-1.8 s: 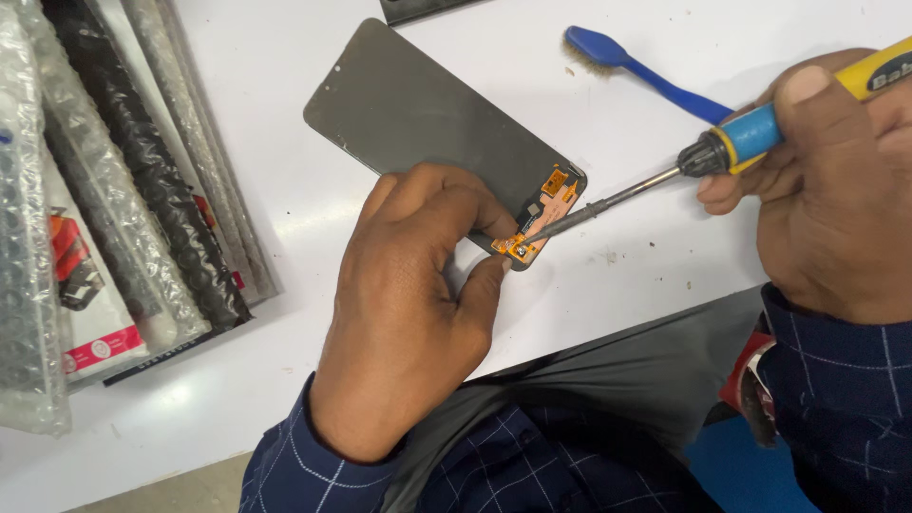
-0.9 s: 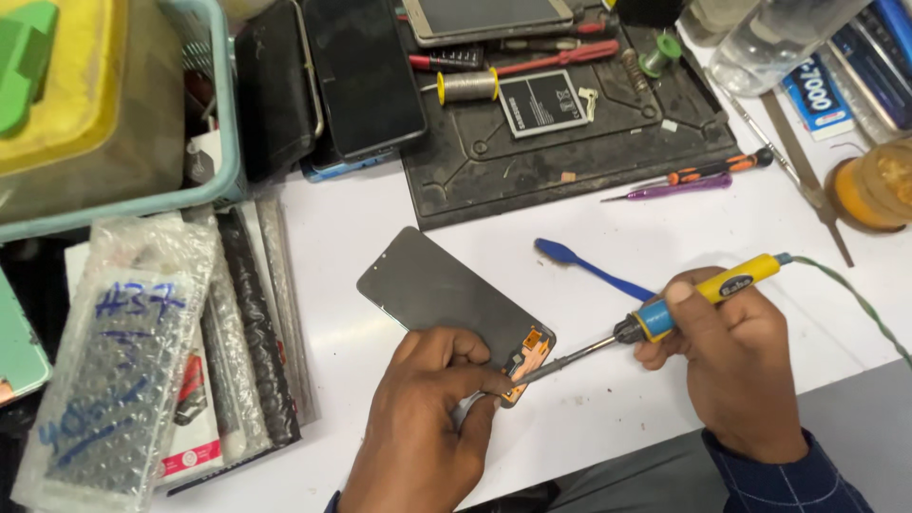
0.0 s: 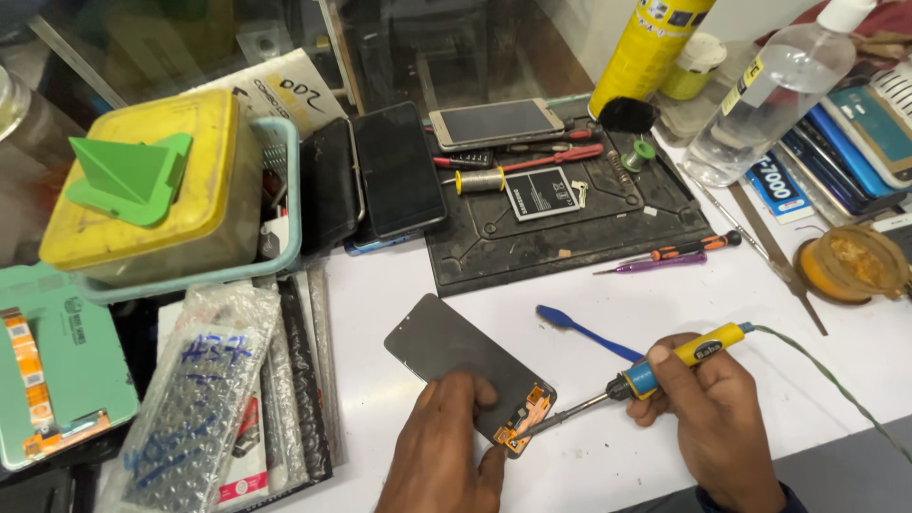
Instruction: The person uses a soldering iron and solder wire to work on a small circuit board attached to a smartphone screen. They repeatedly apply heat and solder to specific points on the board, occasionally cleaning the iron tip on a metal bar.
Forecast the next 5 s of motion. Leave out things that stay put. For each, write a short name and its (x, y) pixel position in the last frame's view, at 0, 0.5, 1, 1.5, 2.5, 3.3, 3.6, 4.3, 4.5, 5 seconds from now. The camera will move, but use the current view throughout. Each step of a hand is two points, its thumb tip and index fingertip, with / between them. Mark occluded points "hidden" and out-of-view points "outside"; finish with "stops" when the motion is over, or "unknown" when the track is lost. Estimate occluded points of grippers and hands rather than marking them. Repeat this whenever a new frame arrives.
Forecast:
yellow and blue soldering iron: (640, 378) (647, 371) (650, 368) (656, 370) (651, 374) (658, 371) (682, 360) (693, 355) stops
left hand: (490, 456)/(486, 393) (432, 384)/(434, 415) (485, 436)/(479, 387) (488, 441)/(488, 415) (486, 438)/(489, 418) (487, 438)/(494, 421) (506, 443)/(510, 421) (513, 447)/(517, 430) (525, 450)/(522, 438) (512, 443)/(511, 420)
right hand: (664, 353)/(649, 355) (668, 347)/(657, 349) (672, 341)/(660, 344) (678, 346)/(665, 344) (673, 351)/(659, 352) (681, 350)/(664, 347) (712, 340)/(686, 344) (725, 338)/(699, 345) stops

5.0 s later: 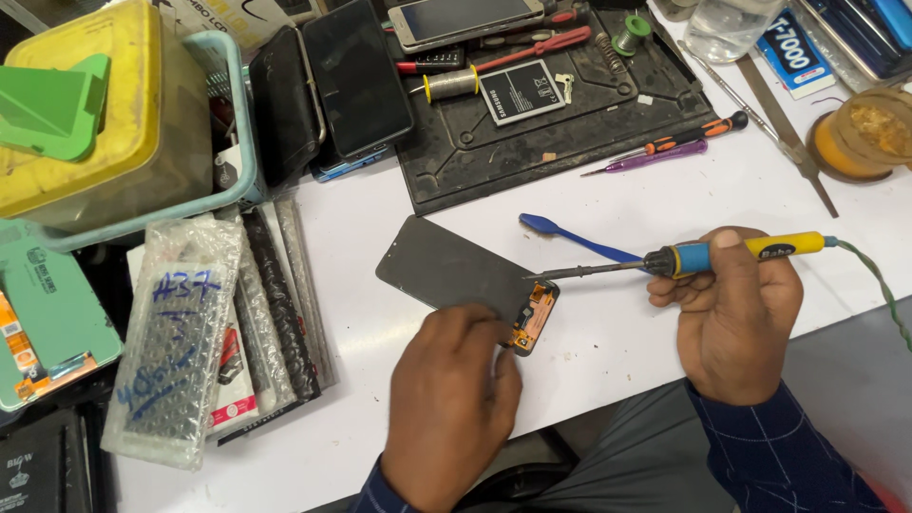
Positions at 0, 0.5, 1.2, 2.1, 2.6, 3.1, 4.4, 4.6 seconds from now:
yellow and blue soldering iron: (691, 258) (690, 260) (690, 259) (688, 258) (687, 259) (691, 258) (600, 265) (587, 271)
smartphone screen with orange circuit: (466, 281) (475, 277) (480, 276) (466, 276) (466, 278) (445, 285) stops
left hand: (507, 357)/(504, 336) (516, 358)/(517, 360) (526, 364)/(520, 346) (507, 358)/(506, 345) (506, 366)/(506, 331) (498, 368)/(481, 322) (559, 303)/(552, 265) (578, 284)/(585, 251)
right hand: (730, 237)/(700, 248) (729, 241)/(701, 244) (729, 241)/(701, 244) (726, 239)/(698, 243) (724, 239)/(697, 239) (731, 238)/(697, 245) (648, 274)/(600, 257) (632, 272)/(581, 257)

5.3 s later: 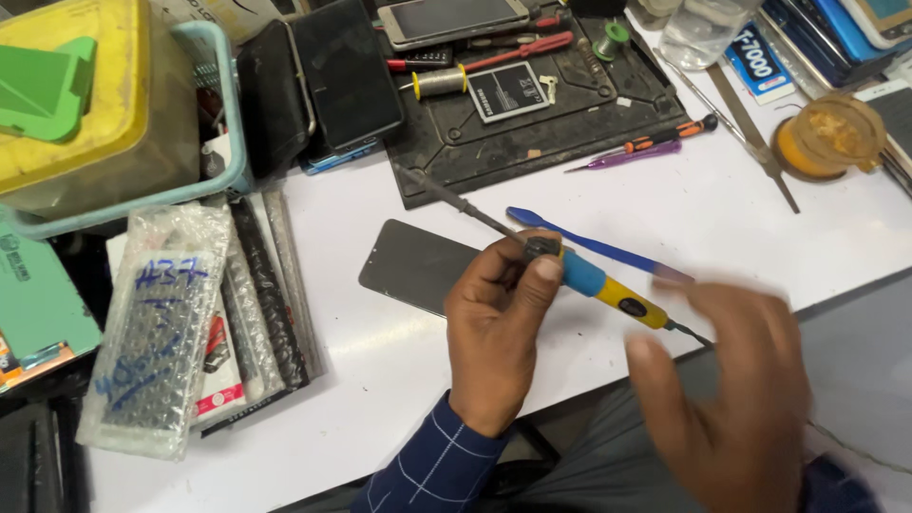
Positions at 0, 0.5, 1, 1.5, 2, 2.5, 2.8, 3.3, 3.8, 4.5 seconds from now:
yellow and blue soldering iron: (581, 274) (611, 294) (598, 239) (647, 280) (724, 264) (722, 280) (625, 258) (621, 243) (626, 241) (657, 208)
smartphone screen with orange circuit: (422, 266) (422, 266) (422, 266) (422, 266) (498, 274) (504, 274) (509, 276) (543, 278) (546, 289) (517, 308)
left hand: (551, 261)/(559, 243) (586, 269)/(615, 254) (561, 215)/(590, 198) (618, 273)/(628, 258) (511, 321)/(500, 239) (522, 321)/(474, 241) (526, 317)/(477, 254) (557, 313)/(508, 243) (557, 336)/(520, 239) (523, 348)/(504, 247)
right hand: (644, 338)/(681, 299) (616, 315)/(621, 328) (677, 336)/(707, 322) (698, 296)/(649, 256) (766, 267)/(729, 259) (738, 333)/(729, 285) (590, 312)/(590, 281) (567, 299)/(582, 257) (578, 303)/(592, 254) (620, 266)/(625, 223)

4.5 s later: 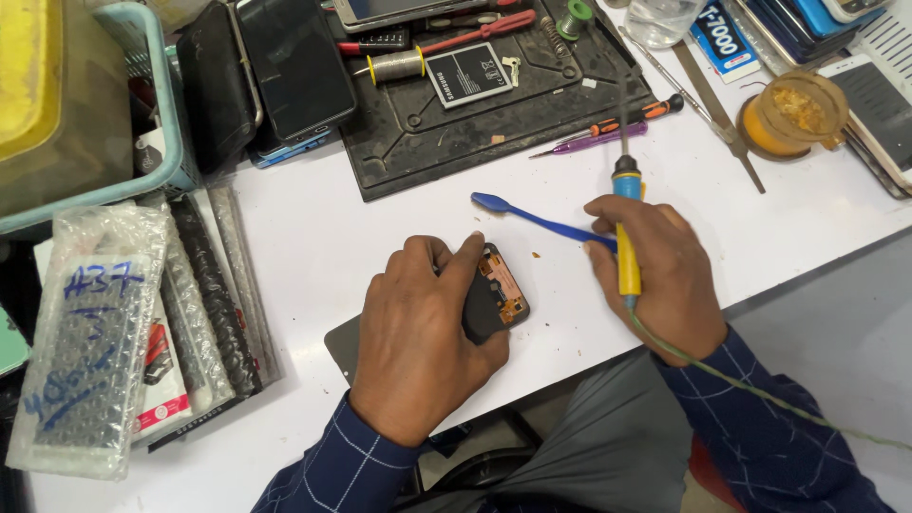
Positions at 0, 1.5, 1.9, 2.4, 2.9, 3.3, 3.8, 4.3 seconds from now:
yellow and blue soldering iron: (627, 192) (700, 306) (692, 309) (693, 313) (733, 276) (717, 283) (699, 301) (698, 303)
smartphone screen with orange circuit: (479, 302) (450, 267) stops
blue toothbrush: (563, 229) (663, 167) stops
left hand: (496, 339)/(473, 238) (494, 316)/(432, 203) stops
right hand: (592, 253)/(596, 209) (702, 316)/(687, 295) (695, 322)/(685, 286) (687, 327)/(682, 291) (765, 296)/(729, 258) (705, 291)/(702, 268) (679, 298)/(680, 288) (675, 301)/(681, 289)

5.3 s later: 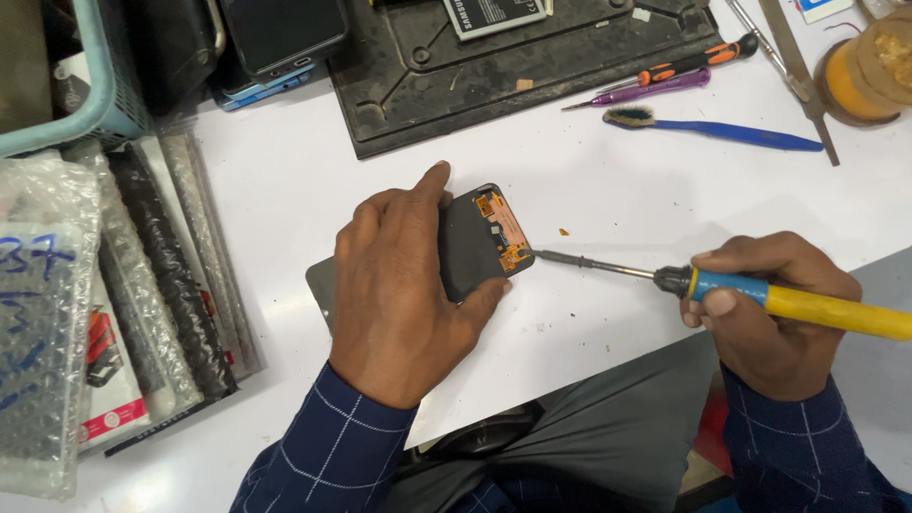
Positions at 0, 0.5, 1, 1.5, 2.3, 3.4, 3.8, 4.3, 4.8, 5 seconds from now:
smartphone screen with orange circuit: (460, 247) (461, 246) (462, 246) (461, 246) (460, 246) (461, 247) (468, 249) (462, 251) (437, 260) (437, 260)
left hand: (502, 292)/(439, 166) (503, 293)/(440, 168) (504, 292)/(441, 166) (503, 293)/(440, 168) (504, 292)/(441, 169) (505, 292)/(443, 170) (460, 232)/(434, 208) (441, 211)/(430, 227) (397, 201)/(434, 201) (395, 200)/(436, 198)

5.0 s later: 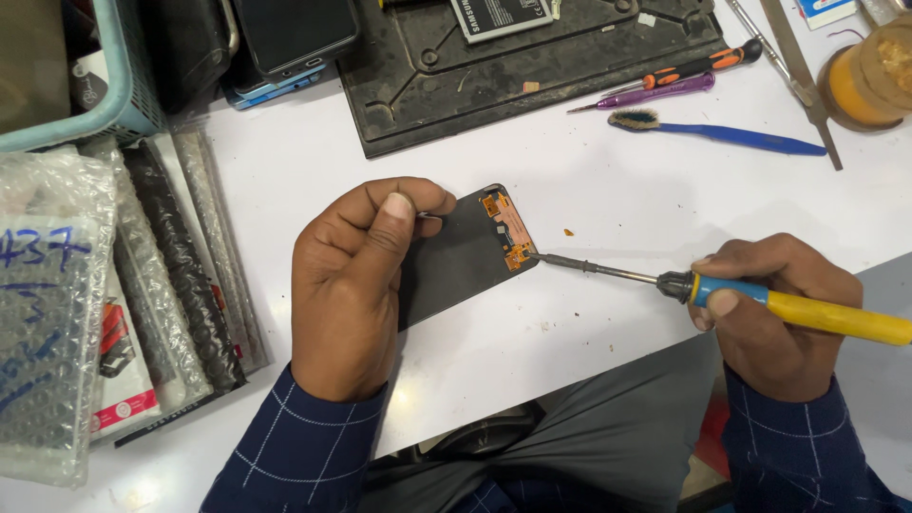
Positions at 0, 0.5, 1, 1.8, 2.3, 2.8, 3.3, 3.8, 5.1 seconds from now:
yellow and blue soldering iron: (730, 292) (727, 293) (758, 285) (736, 290) stops
smartphone screen with orange circuit: (442, 259) (437, 250) (454, 246) stops
left hand: (402, 199)/(442, 198) (466, 251)/(438, 203) (483, 273)/(443, 183) (486, 273)/(445, 183) (486, 273)/(446, 183) (485, 273)/(446, 184) (485, 274)/(445, 183) (483, 274)/(446, 184) (488, 279)/(451, 183)
right hand: (714, 288)/(707, 279) (712, 288)/(704, 277) (743, 282)/(730, 267) (719, 289)/(711, 276) (722, 293)/(714, 277) (723, 292)/(713, 278) (725, 291)/(718, 275) (724, 292)/(715, 278) (725, 289)/(718, 271)

